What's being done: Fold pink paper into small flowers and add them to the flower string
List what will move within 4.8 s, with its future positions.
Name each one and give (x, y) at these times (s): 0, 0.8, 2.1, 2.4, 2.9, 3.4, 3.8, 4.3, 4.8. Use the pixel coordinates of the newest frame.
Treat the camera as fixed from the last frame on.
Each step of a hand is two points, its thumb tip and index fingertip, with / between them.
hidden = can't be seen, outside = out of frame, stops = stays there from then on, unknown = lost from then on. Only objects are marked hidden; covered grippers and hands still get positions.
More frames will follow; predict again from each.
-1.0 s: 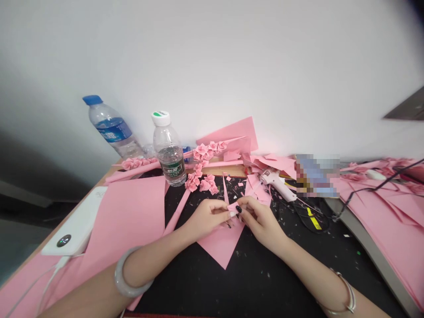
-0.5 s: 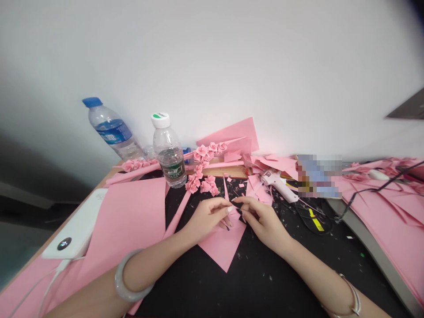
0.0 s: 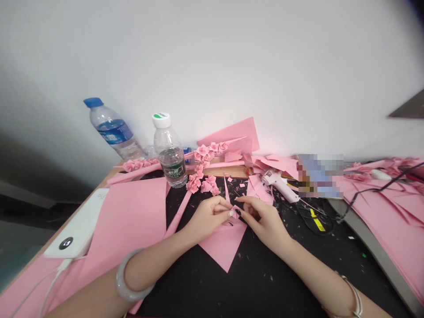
left hand: (235, 212)/(234, 211) (234, 209)/(228, 208) (238, 213)/(240, 209) (238, 212)/(239, 208) (234, 206)/(237, 204) (234, 207)/(234, 201) (232, 204)/(234, 201) (234, 207)/(237, 204) (238, 215)/(238, 204)
right hand: (242, 211)/(236, 202) (244, 212)/(232, 200) (245, 210)/(237, 207) (244, 211)/(238, 209) (244, 214)/(233, 206) (246, 215)/(231, 203) (247, 216)/(231, 202) (246, 211)/(238, 203) (241, 212)/(250, 225)

